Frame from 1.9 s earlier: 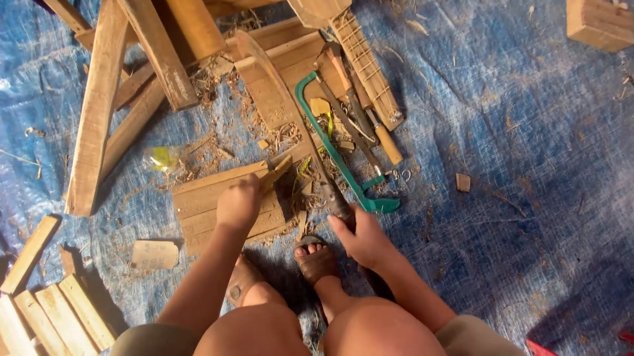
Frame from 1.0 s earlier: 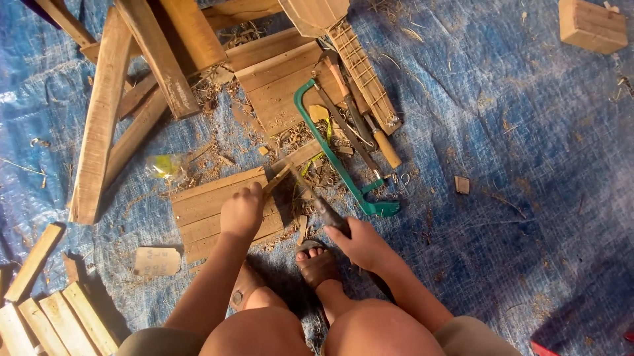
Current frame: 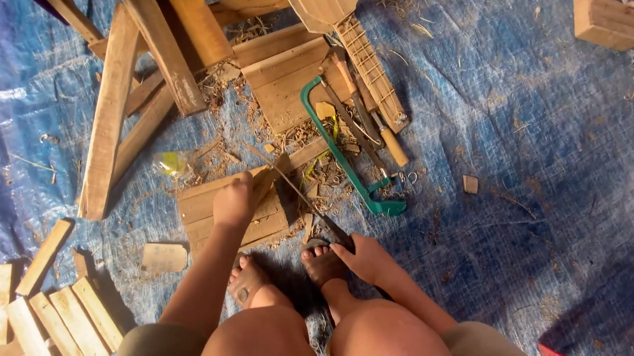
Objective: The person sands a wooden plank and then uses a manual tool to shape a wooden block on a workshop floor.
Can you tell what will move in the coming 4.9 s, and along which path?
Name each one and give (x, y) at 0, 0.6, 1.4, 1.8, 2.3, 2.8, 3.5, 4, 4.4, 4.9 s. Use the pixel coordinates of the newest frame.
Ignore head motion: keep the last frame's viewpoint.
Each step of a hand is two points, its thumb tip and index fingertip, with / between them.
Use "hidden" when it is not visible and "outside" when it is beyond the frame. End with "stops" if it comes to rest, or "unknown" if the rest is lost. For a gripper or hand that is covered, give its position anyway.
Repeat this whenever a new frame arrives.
right hand: (335, 243)/(348, 246) (332, 242)/(348, 239) (333, 243)/(351, 236) (331, 238)/(344, 234) (335, 240)/(341, 255) (335, 238)/(340, 249) (328, 236)/(331, 247) (326, 235)/(336, 236) (328, 238)/(339, 244) (324, 243)/(333, 251)

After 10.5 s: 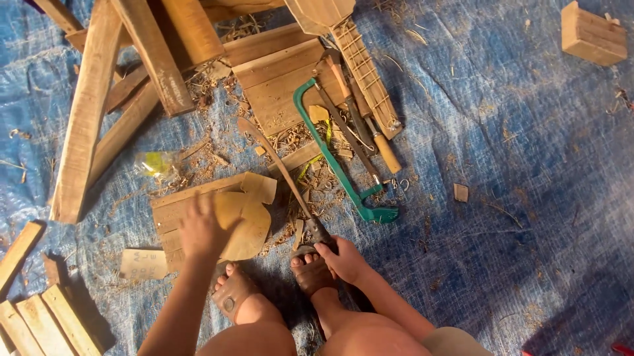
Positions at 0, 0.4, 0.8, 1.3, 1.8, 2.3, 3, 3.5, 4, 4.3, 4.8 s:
long hooked machete with dark handle: (310, 218) (308, 222) (302, 226) (293, 233) (299, 223) (291, 229) (321, 188) (285, 225) (300, 213) (295, 228) (277, 226)
flat rounded wooden cutout: (241, 220) (232, 214) (235, 212) (217, 199) (220, 194) (219, 206) (225, 201) (220, 205) (238, 200) (242, 205) (218, 203)
left hand: (244, 220)/(211, 189) (248, 244)/(250, 210) (233, 224)/(234, 207) (210, 197)/(206, 195) (217, 192)/(202, 184) (220, 198)/(195, 195) (222, 199)/(200, 200) (221, 202)/(197, 206) (239, 199)/(219, 203) (243, 208)/(224, 214) (219, 207)/(196, 217)
right hand: (319, 245)/(319, 250) (319, 248)/(319, 255) (314, 252)/(314, 257) (308, 257)/(312, 258) (311, 245)/(313, 260) (304, 248)/(310, 261) (327, 212)/(332, 249) (301, 241)/(309, 262) (307, 231)/(311, 250) (306, 246)/(314, 260) (292, 247)/(298, 263)

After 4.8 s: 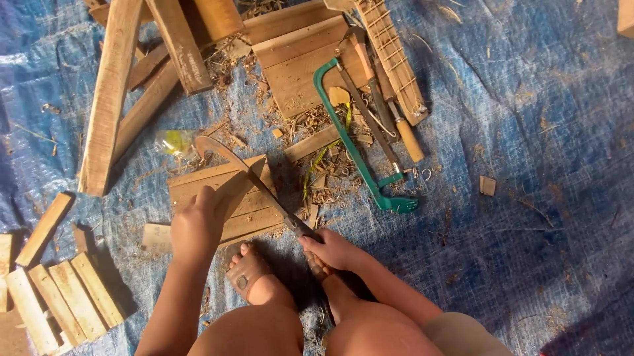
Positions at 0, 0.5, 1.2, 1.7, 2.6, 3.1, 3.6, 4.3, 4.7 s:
long hooked machete with dark handle: (290, 219) (286, 218) (290, 217) (301, 198) (286, 195) (293, 177) (281, 228) (291, 197) (282, 225)
flat rounded wooden cutout: (231, 193) (228, 193) (231, 195) (208, 211) (214, 206) (215, 206) (216, 210) (220, 206) (222, 206)
left hand: (232, 197)/(209, 207) (229, 197)/(210, 198) (234, 197)/(214, 198) (200, 206)/(178, 212) (215, 213)/(195, 217) (215, 213)/(194, 218) (219, 215)/(197, 225) (220, 212)/(201, 221) (223, 211)/(204, 222)
right hand: (304, 240)/(311, 257) (301, 235)/(309, 256) (301, 239)/(310, 248) (309, 225)/(311, 236) (296, 220)/(304, 230) (301, 206)/(307, 222) (295, 250)/(302, 251) (304, 228)/(306, 235) (297, 246)/(309, 263)

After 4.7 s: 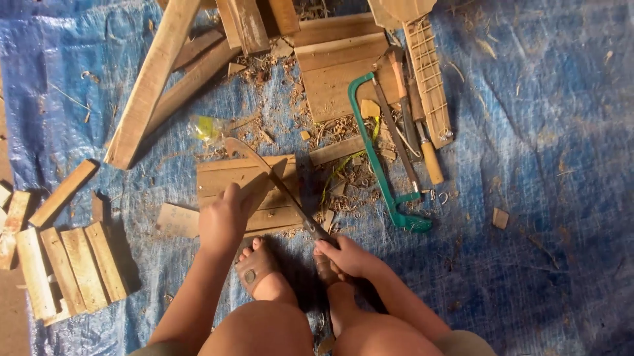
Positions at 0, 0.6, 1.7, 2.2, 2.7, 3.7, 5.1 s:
long hooked machete with dark handle: (307, 220) (327, 191) (334, 187) (305, 223) (309, 226) (309, 227) (349, 193)
right hand: (319, 242)/(328, 261) (334, 225)/(332, 236) (336, 220)/(334, 230) (316, 247)/(322, 264) (313, 251)/(321, 262) (321, 244)/(327, 263) (347, 227)/(349, 254)

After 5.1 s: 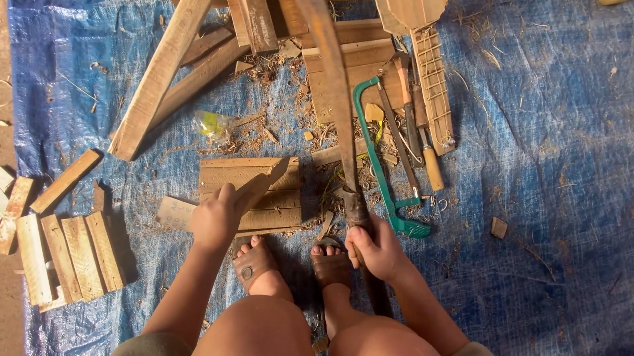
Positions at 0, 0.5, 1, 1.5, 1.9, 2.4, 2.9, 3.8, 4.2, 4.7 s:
long hooked machete with dark handle: (353, 192) (306, 221) (307, 221) (312, 214) (311, 215) (314, 217) (306, 221) (339, 194) (316, 221) (320, 217)
flat rounded wooden cutout: (253, 191) (260, 192) (261, 192) (266, 181) (265, 178) (262, 181) (251, 204) (263, 181) stops
left hand: (250, 198)/(230, 201) (257, 196)/(239, 204) (262, 196)/(242, 203) (266, 187)/(248, 190) (268, 184)/(249, 186) (262, 182)/(241, 185) (248, 195)/(227, 195) (259, 186)/(242, 188) stops
right hand: (350, 224)/(350, 251) (314, 245)/(317, 252) (311, 255)/(316, 260) (315, 246)/(330, 243) (311, 244)/(327, 238) (318, 250)/(319, 250) (313, 253)/(318, 256) (344, 218)/(336, 230) (324, 238)/(327, 249) (329, 234)/(331, 254)

